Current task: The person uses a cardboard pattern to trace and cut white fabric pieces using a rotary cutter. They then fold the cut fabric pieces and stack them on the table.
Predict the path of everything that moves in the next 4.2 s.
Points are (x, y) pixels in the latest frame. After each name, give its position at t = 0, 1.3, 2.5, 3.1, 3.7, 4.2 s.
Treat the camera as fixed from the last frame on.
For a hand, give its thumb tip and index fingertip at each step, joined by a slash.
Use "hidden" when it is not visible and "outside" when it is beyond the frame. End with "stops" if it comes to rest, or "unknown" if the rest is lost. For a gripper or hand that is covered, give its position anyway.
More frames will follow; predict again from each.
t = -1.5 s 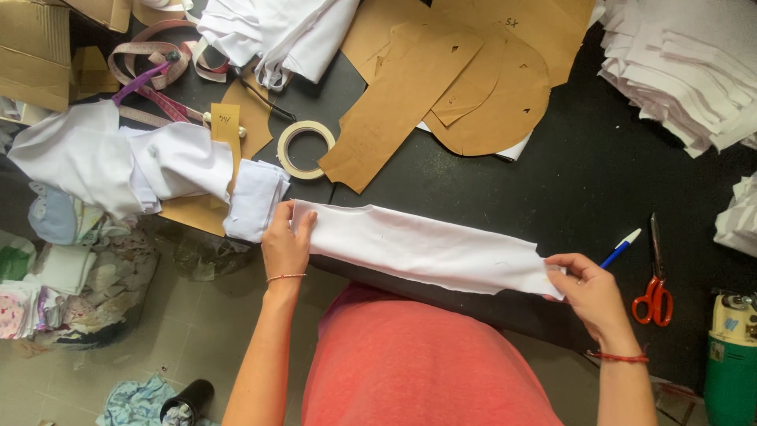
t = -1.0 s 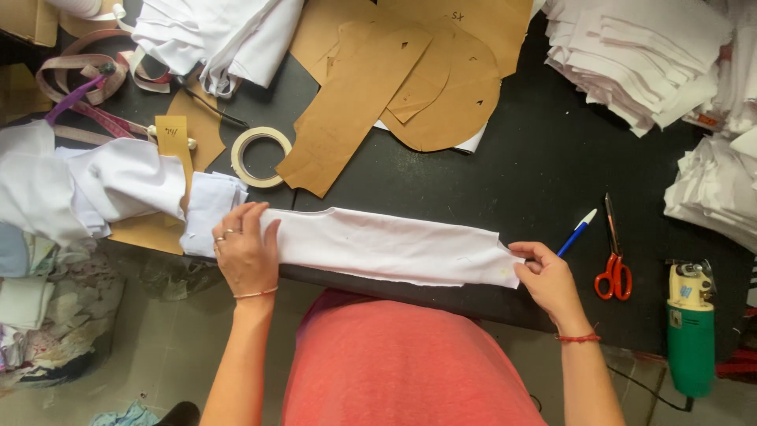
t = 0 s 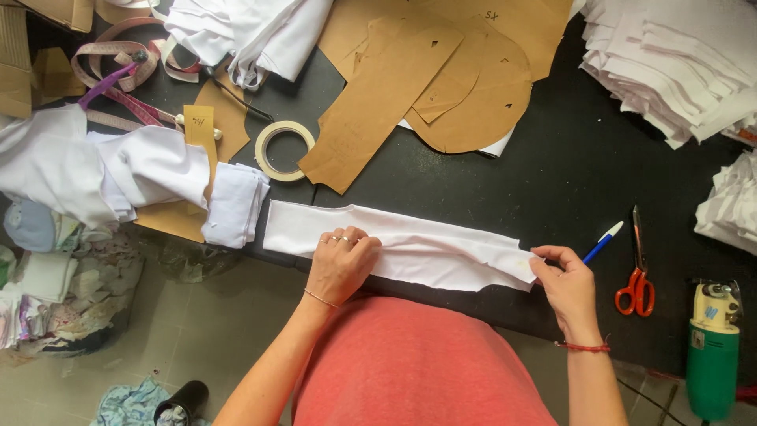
long white fabric piece: (400, 247) (400, 246) (389, 221) (441, 223) (417, 214) (403, 211)
left hand: (374, 242)/(372, 247) (371, 265)/(361, 262) (257, 229)/(265, 225) (385, 233)/(373, 204) (167, 222)/(162, 198) (157, 190)/(156, 162)
right hand: (534, 261)/(538, 251) (537, 273)/(534, 260) (515, 246)/(507, 242) (494, 232)/(520, 208) (394, 229)/(399, 197) (391, 220)/(393, 195)

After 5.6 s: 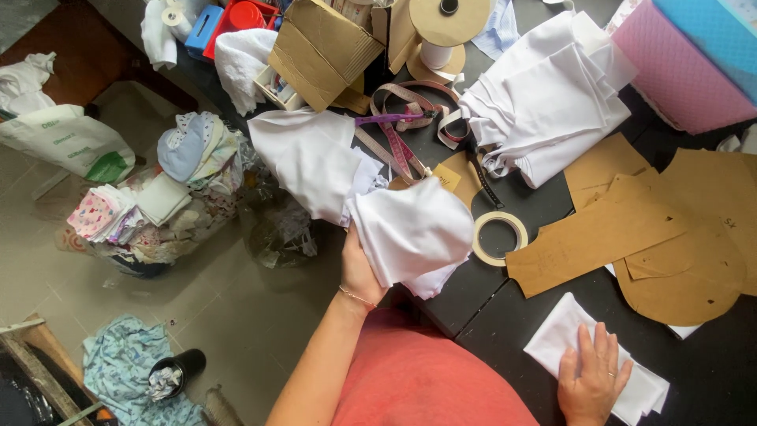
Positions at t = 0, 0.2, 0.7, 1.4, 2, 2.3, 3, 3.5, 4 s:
single rounded white fabric piece: hidden hidden hidden hidden (417, 212) (413, 217) (417, 359) (394, 262) (458, 266)
rounded white fabric pieces: (304, 156) (304, 156) (304, 156) (308, 143) (303, 147) (303, 147) (303, 147) (288, 126) (303, 95)
rounded white fabric pieces: (412, 231) (411, 237) (415, 207) stops
left hand: (354, 215)/(401, 200) (347, 214)/(410, 192) (352, 227)/(344, 211) (306, 149)/(305, 150) (394, 243)/(407, 245) (392, 225)/(406, 225) (406, 321)/(402, 312) (282, 168)/(298, 151) (286, 136)/(301, 124)
right hand: (571, 352)/(583, 330) (572, 352)/(583, 331) (572, 354)/(583, 332) (572, 355)/(583, 332) (571, 355)/(582, 331) (570, 354)/(581, 330) (420, 345)/(403, 319) (400, 254)/(407, 251) (470, 255)/(475, 256)

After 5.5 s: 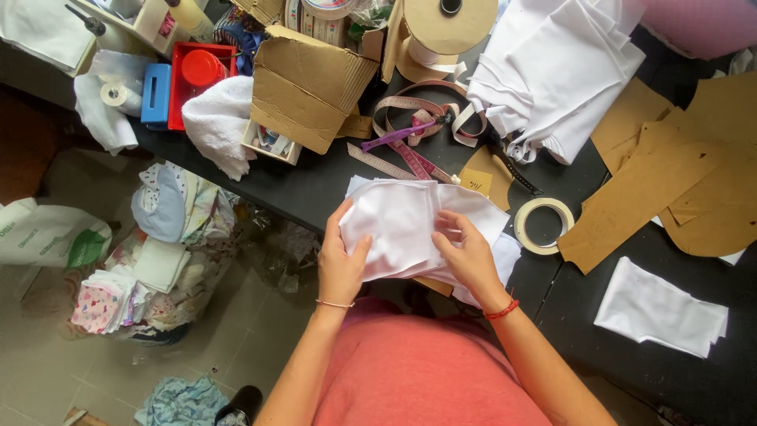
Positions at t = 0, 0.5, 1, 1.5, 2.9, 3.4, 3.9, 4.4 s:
single rounded white fabric piece: (390, 227) (386, 229) (391, 224) (390, 230) (607, 282) stops
rounded white fabric pieces: (388, 231) (385, 234) (382, 226) (386, 239) (395, 232) (405, 232) (387, 226) (324, 256)
left hand: (369, 238)/(349, 200) (357, 236)/(334, 197) (402, 276)/(413, 249) (358, 238)/(340, 203) (402, 207)/(399, 186) (407, 212)/(410, 192) (408, 251)/(402, 229) (309, 250)/(309, 237)
right hand: (435, 236)/(441, 214) (448, 226)/(440, 214) (419, 253)/(434, 198) (419, 225)/(425, 220) (628, 292)/(664, 283) (437, 235)/(442, 210) (414, 243)/(425, 233) (441, 228)/(445, 215)

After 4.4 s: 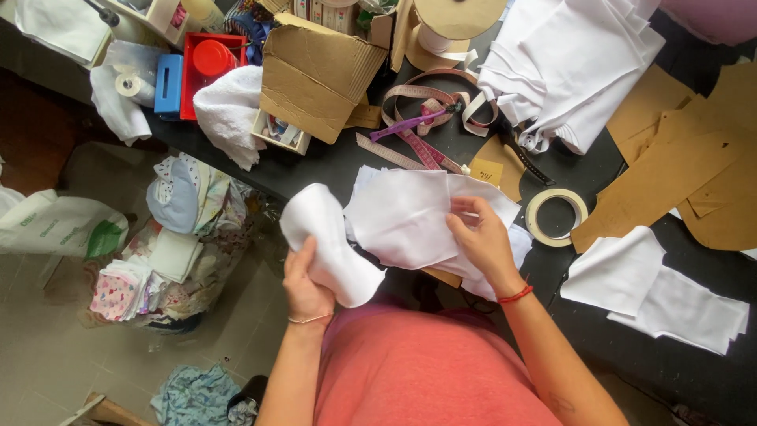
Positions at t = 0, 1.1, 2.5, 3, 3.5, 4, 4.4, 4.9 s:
rounded white fabric pieces: (329, 243) (379, 296) (283, 256) (338, 250) (393, 276) (457, 282) (505, 280) (617, 296)
rounded white fabric pieces: (483, 207) (483, 207) (456, 223) (426, 277) (410, 281) (461, 284) (506, 280) (618, 296)
left hand: (315, 236)/(314, 223) (352, 259)/(354, 232) (261, 274)/(266, 245) (321, 248)/(349, 235) (375, 266)/(396, 247) (467, 267)/(474, 257) (532, 268)/(530, 254) unknown
right hand: (447, 216)/(451, 203) (475, 255)/(471, 249) (496, 213)/(506, 212) (481, 265)/(466, 236) (475, 251)/(469, 226) (560, 294)/(568, 274) (710, 338)/(721, 329) (651, 283)/(668, 278)

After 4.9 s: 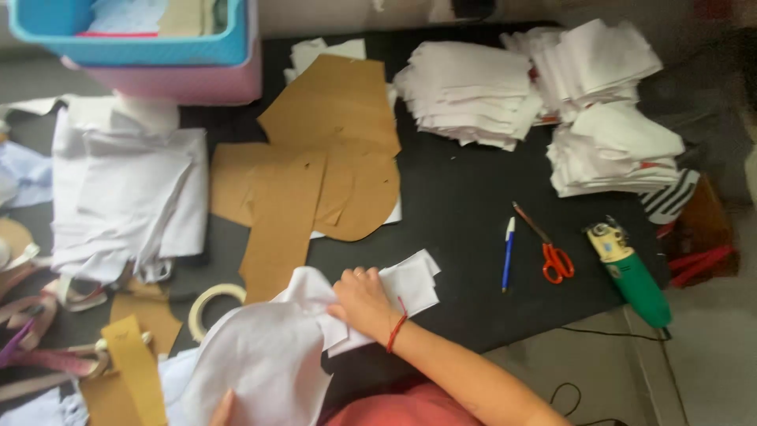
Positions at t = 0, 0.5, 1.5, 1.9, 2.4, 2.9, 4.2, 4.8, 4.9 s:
long white fabric piece: (396, 290) (482, 226) (494, 220) stops
single rounded white fabric piece: (313, 302) (453, 196) (442, 190) stops
rounded white fabric pieces: (266, 369) (353, 308) (350, 238) stops
rounded white fabric pieces: (262, 371) (355, 308) (350, 238) stops
small white fabric piece: (627, 130) (627, 130) (726, 114) (665, 228) (651, 237) (638, 245) stops
white fabric bundle with orange print: hidden hidden (651, 140) (664, 135) (702, 195) (481, 305) (405, 334) (395, 336) (392, 336)
right hand: (329, 310)/(344, 292) (489, 229)/(505, 212) outside (688, 242)/(681, 237) (661, 201)/(634, 185) (506, 266)/(484, 281) (475, 313)/(469, 294) (427, 311)/(417, 287) (427, 320)/(427, 304)

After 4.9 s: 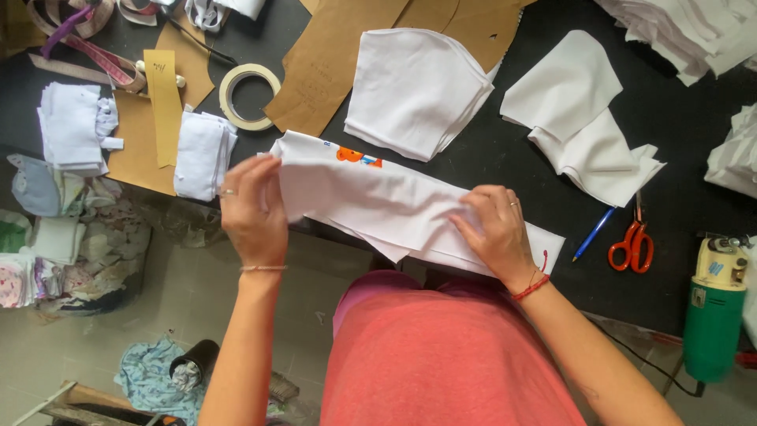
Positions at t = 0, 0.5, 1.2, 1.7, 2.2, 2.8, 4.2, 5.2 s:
white fabric bundle with orange print: (402, 207) (400, 211) (399, 187) (393, 183) (389, 209) (400, 197) (484, 246) (506, 241)
left hand: (282, 173)/(289, 169) (340, 225)/(331, 201) (320, 125)/(311, 109) (335, 195)/(322, 182) (292, 101)/(289, 91) (283, 101)/(282, 97) (510, 329)/(508, 289) (489, 235)/(507, 202)
right hand: (449, 219)/(459, 203) (487, 224)/(489, 223) (521, 136)/(528, 140) (510, 154)/(516, 155) (498, 241)/(494, 229) (564, 228)/(560, 225) (575, 219)/(506, 231) (602, 272)/(616, 288)

